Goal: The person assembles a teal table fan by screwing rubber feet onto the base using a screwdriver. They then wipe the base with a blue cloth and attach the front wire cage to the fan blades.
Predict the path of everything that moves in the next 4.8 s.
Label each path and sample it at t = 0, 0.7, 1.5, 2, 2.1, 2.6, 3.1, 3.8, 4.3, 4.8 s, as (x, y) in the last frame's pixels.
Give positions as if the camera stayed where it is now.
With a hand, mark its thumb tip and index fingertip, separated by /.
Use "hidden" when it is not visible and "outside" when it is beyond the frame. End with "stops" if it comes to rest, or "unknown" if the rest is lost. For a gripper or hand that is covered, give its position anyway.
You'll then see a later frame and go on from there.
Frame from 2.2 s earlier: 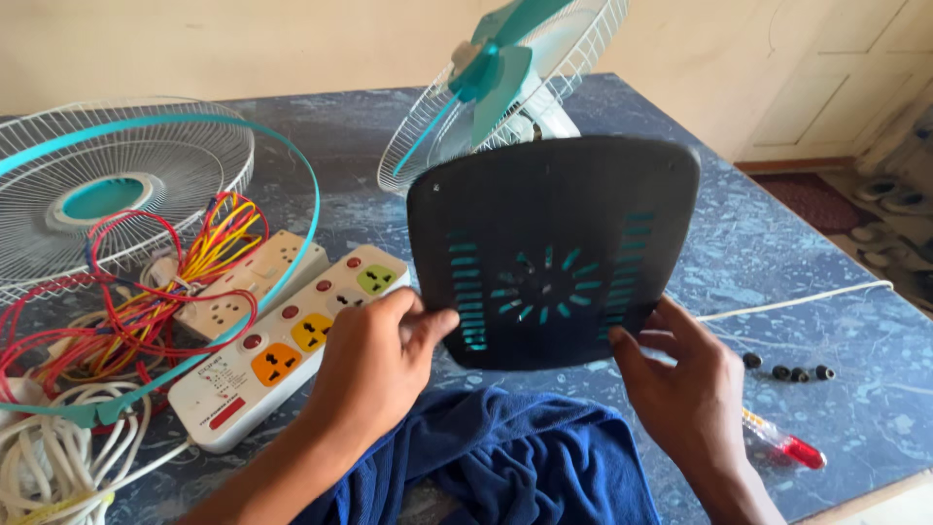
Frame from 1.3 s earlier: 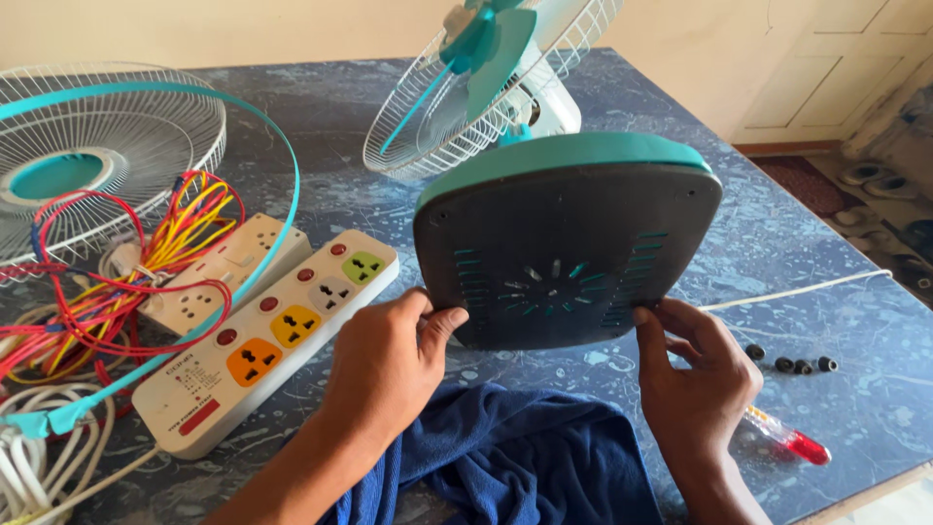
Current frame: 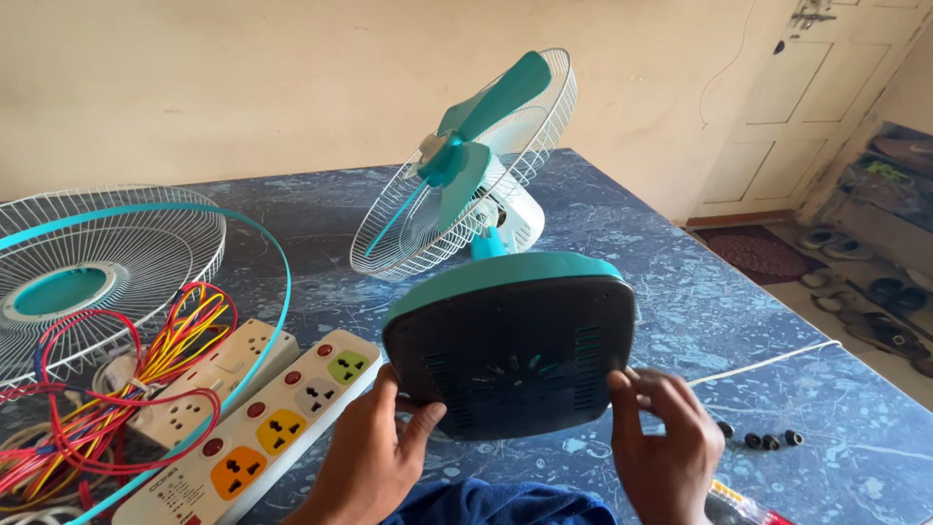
black vented base plate: (510, 359) (500, 353) (507, 355) (501, 356) (501, 355) (502, 355) (519, 353) (512, 359) (491, 345) (482, 347)
teal table fan: (487, 233) (486, 226) (483, 233) (484, 234) (484, 234) (479, 236) (481, 235) (477, 229) (464, 221) (450, 226)
left hand: (439, 408)/(419, 384) (433, 393)/(417, 362) (437, 393)/(419, 377) (452, 440)/(411, 357) (451, 435)/(413, 359) (449, 436)/(430, 393) (449, 429)/(436, 398) (439, 397)/(390, 313) (468, 369)/(449, 249) (436, 325)/(455, 256)
right hand: (618, 377)/(628, 375) (588, 362)/(599, 362) (562, 423)/(579, 378) (562, 422)/(575, 392) (561, 421)/(573, 393) (556, 420)/(566, 381) (565, 420)/(583, 372) (564, 410)/(599, 353) (577, 299)/(605, 234) (516, 294)/(536, 246)

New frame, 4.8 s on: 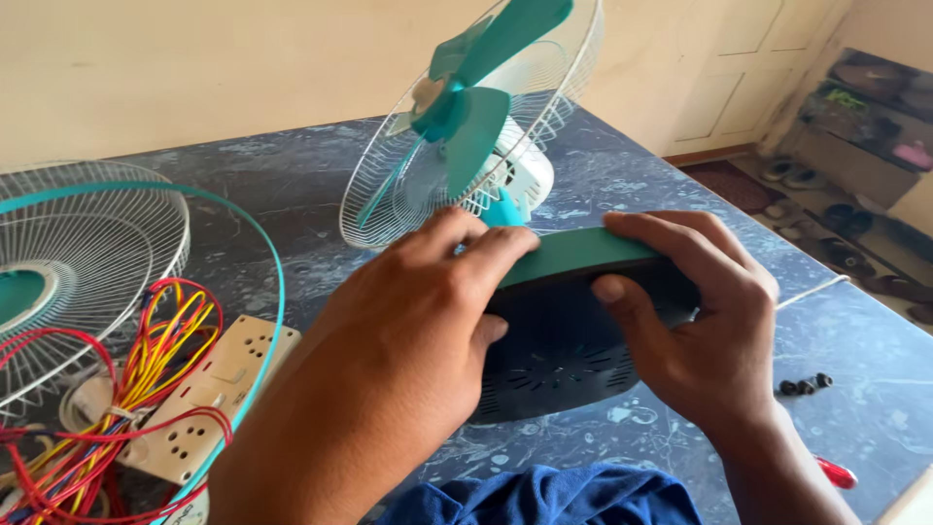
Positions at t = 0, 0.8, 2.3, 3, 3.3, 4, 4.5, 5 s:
black vented base plate: (561, 347) (565, 344) (687, 338) (636, 317) (609, 320) (560, 338) (550, 339) (562, 336)
teal table fan: (499, 197) (514, 187) (683, 192) (629, 169) (587, 167) (543, 180) (532, 180) (544, 185)
black rubber foot: (789, 388) (789, 388) (789, 388) (785, 386) (763, 353) (673, 320) (666, 297) (689, 310)
left hand: (504, 326)/(521, 237) (508, 331)/(519, 255) (710, 378)/(685, 295) (649, 348)/(620, 275) (622, 298)/(594, 248) (666, 318)/(659, 257) (643, 325)/(651, 255) (682, 290)/(729, 247)
right hand: (592, 277)/(615, 217) (600, 278)/(627, 225) (861, 417)/(867, 396) (789, 396)/(788, 377) (764, 364)/(760, 347) (687, 330)/(702, 309) (681, 306)/(694, 296) (678, 311)/(704, 295)

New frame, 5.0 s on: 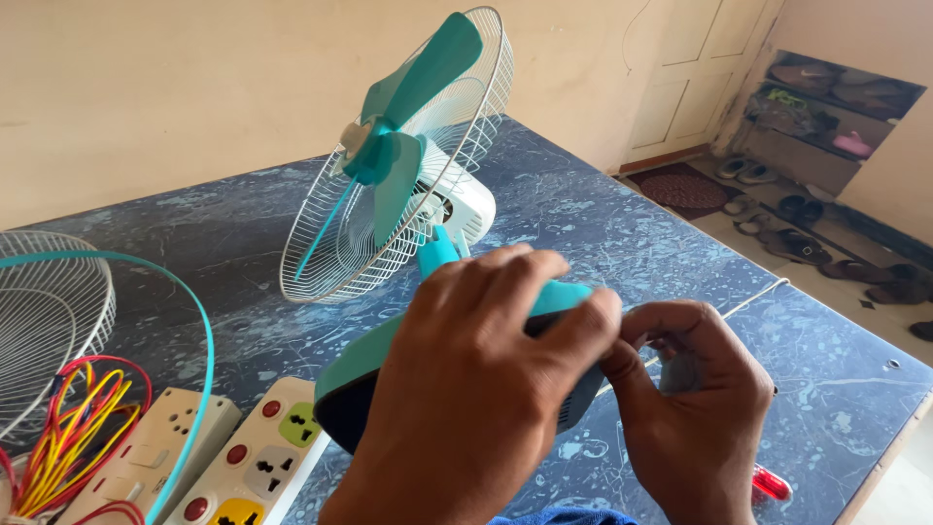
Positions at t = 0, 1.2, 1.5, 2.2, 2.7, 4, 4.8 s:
black vented base plate: (464, 391) (486, 391) (480, 386) (468, 379) (465, 384) stops
teal table fan: (436, 236) (487, 229) (470, 221) (449, 227) (450, 231) (428, 238) (428, 240)
yellow and red screwdriver: (761, 480) (700, 456) (644, 468) (648, 439) (651, 456) (653, 444) (662, 451)
left hand: (580, 333)/(617, 288) (577, 355)/(603, 320) (579, 351)/(599, 317) (566, 354)/(590, 315) (570, 354)/(590, 320) (569, 351)/(593, 313) (567, 351)/(592, 309)
right hand: (598, 342)/(621, 325) (742, 490)/(730, 466) (683, 466)/(669, 496) (653, 465)/(680, 462) (643, 473)/(674, 444) (660, 470)/(684, 452) (640, 460)/(725, 430)

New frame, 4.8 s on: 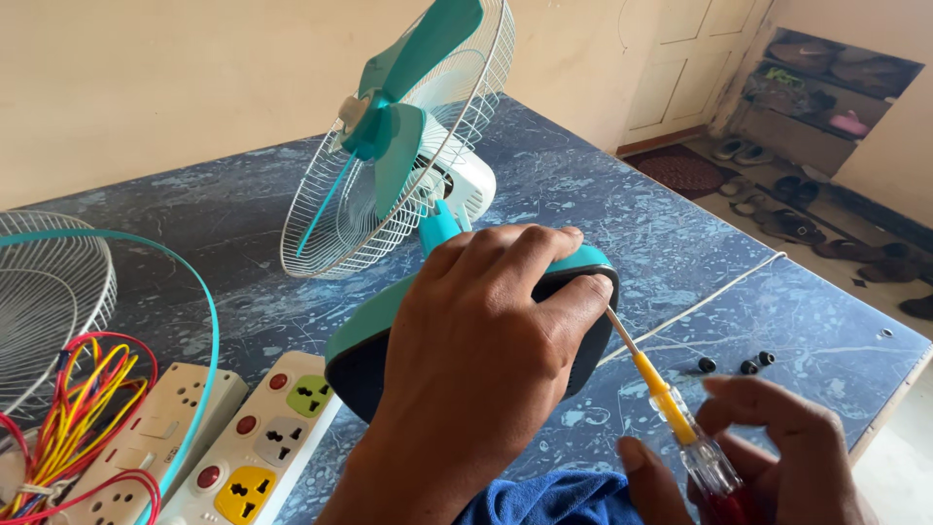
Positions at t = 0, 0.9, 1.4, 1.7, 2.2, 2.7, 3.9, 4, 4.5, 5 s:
yellow and red screwdriver: (671, 408) (653, 396) (668, 404) (661, 412) (643, 411) (627, 419) (637, 399) (632, 405) (657, 402) (673, 401)
left hand: (577, 314)/(601, 273) (584, 311)/(602, 269) (589, 309)/(601, 272) (592, 308)/(602, 277) (578, 311)/(592, 279) (577, 313)/(563, 291) (590, 291)/(591, 263) (591, 292)/(586, 261) (593, 307)/(600, 267) (591, 309)/(595, 271)
right hand: (647, 422)/(730, 390) (680, 422)/(693, 396) (668, 415)/(698, 393) (637, 430)/(690, 394) (625, 431)/(668, 396) (636, 427)/(667, 385) (639, 418)/(659, 409) (636, 425)/(656, 427) (658, 413)/(675, 405) (668, 422)/(692, 393)

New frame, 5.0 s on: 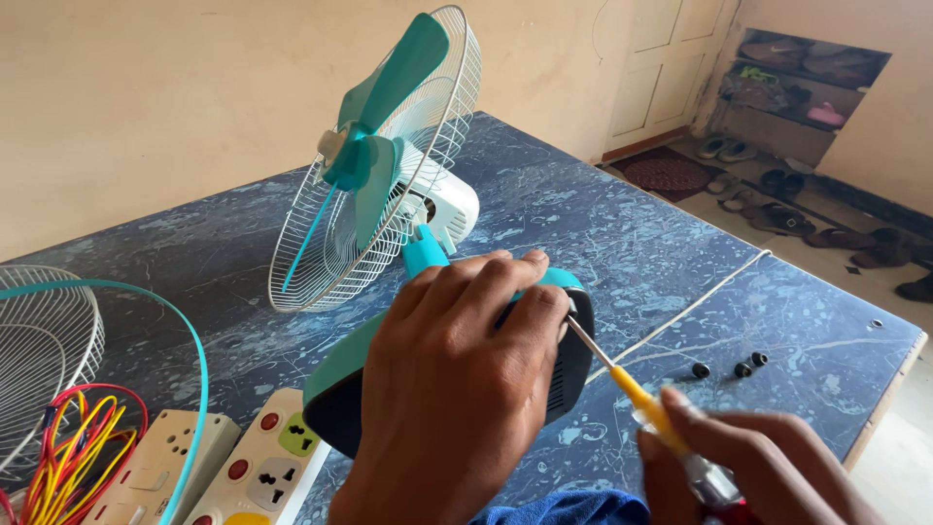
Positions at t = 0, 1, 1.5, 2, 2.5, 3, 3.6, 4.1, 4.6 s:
black vented base plate: (455, 376) (454, 379) (455, 380) (459, 383) (469, 390) (453, 401) stops
yellow and red screwdriver: (649, 410) (635, 418) (627, 424) (619, 432) (758, 425) (707, 368) (559, 475) (502, 457) (505, 447)
black rubber foot: (700, 370) (700, 370) (700, 370) (700, 370) (700, 370) (633, 410) (517, 478) (428, 484) (322, 464)
left hand: (555, 329)/(554, 292) (561, 332)/(563, 296) (563, 350)/(565, 312) (557, 346)/(568, 308) (553, 360)/(575, 264) (376, 436)/(327, 322) outside/(461, 486) (418, 519)/(404, 481) (356, 459)/(344, 436)
right hand: (646, 431)/(667, 401) (628, 423)/(649, 391) (614, 435)/(619, 390) (606, 454)/(608, 421) (732, 434)/(755, 416) (697, 378)/(706, 359) (530, 481)/(530, 452) (475, 478)/(469, 440) (485, 479)/(485, 425)

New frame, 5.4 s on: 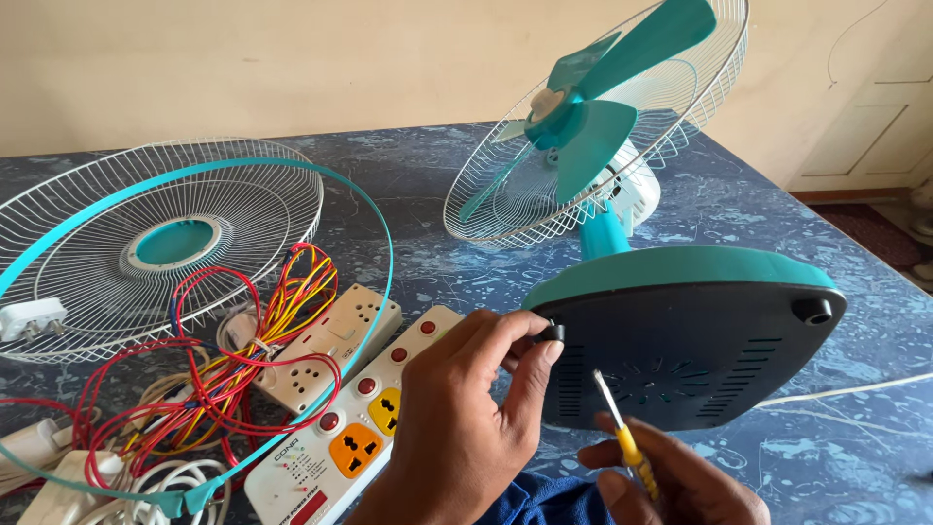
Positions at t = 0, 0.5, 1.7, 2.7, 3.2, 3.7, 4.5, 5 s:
yellow and red screwdriver: (633, 452) (627, 444) (605, 444) (598, 444) (598, 438) (605, 438) (600, 419) (596, 438)
right hand: (611, 468)/(619, 430) (615, 455)/(633, 409) (595, 456)/(603, 407) (595, 455)/(612, 422) (595, 460)/(615, 417) (599, 455)/(615, 409) (608, 443)/(619, 434) (583, 448)/(605, 420)

